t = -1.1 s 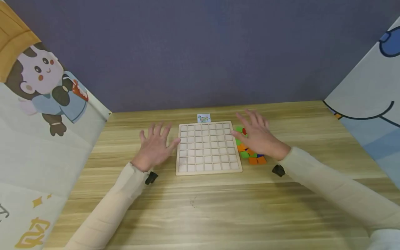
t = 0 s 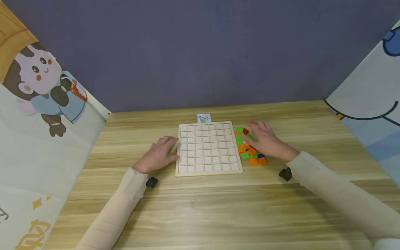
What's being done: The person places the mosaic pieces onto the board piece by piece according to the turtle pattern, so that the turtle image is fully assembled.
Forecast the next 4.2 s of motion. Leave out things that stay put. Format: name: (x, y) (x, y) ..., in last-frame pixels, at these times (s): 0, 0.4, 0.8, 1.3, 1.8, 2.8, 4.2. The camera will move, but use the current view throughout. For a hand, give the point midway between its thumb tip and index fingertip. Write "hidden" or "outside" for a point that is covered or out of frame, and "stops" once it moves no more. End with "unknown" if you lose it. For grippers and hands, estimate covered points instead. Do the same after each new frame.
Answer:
white eye mosaic piece: hidden (246, 141) (246, 141) (245, 142) (246, 142) (245, 139) (234, 127)
right hand: (246, 130) (251, 138) (252, 142) (251, 143) (249, 142) (248, 140) (236, 129)

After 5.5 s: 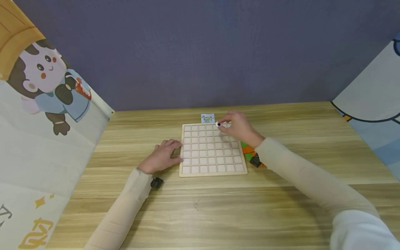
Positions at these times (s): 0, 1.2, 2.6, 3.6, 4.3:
white eye mosaic piece: (219, 125) (196, 130) (186, 134) stops
right hand: (220, 126) (197, 132) (188, 135) (205, 131) (227, 127)

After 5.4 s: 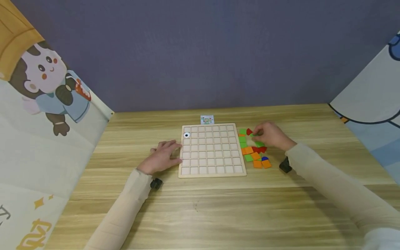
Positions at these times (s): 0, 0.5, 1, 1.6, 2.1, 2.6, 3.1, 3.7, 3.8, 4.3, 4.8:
green square mosaic piece: (256, 135) (256, 135) (252, 133) (230, 136) (210, 140) (198, 141) (187, 143) stops
right hand: (255, 139) (256, 138) (255, 135) (233, 138) (213, 142) (201, 144) (189, 143) (188, 144) (188, 144) (189, 147) (200, 141)

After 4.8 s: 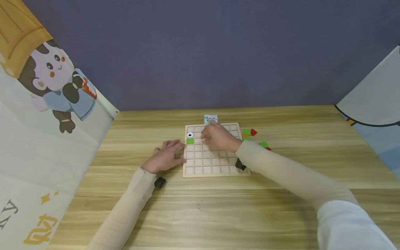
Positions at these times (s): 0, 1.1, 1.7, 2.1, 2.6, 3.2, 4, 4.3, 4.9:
red quarter-circle mosaic piece: (254, 132) (254, 132) (253, 134) (252, 134) (246, 135) (223, 133) (199, 134) (197, 134) (196, 136)
right hand: (205, 141) (257, 133) (256, 135) (255, 136) (249, 138) (226, 137) (199, 138) stops

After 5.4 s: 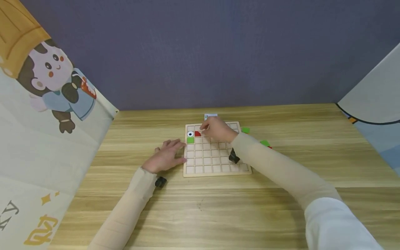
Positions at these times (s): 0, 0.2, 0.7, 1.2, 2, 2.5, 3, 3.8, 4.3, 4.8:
green square mosaic piece: (246, 130) (246, 130) (246, 130) (246, 130) (247, 131) (247, 129) (236, 127) (210, 139) (201, 142) (197, 141)
right hand: (203, 132) (214, 128) (236, 127) (247, 131) (251, 133) (250, 131) (240, 130) (213, 142) (204, 144) (201, 143)

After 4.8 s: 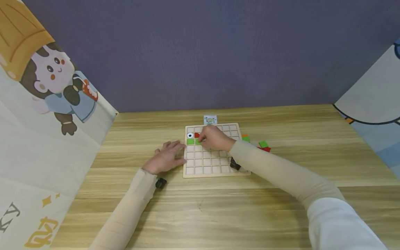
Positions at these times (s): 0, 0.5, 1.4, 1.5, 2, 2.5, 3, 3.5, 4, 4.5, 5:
green square mosaic piece: (246, 139) (246, 139) (246, 139) hidden hidden hidden (248, 139) (248, 137) (239, 135) (221, 140) (207, 146)
right hand: (201, 143) (201, 143) (204, 141) (208, 138) (233, 135) (245, 138) (252, 140) (252, 139) (242, 138) (225, 142) (210, 148)

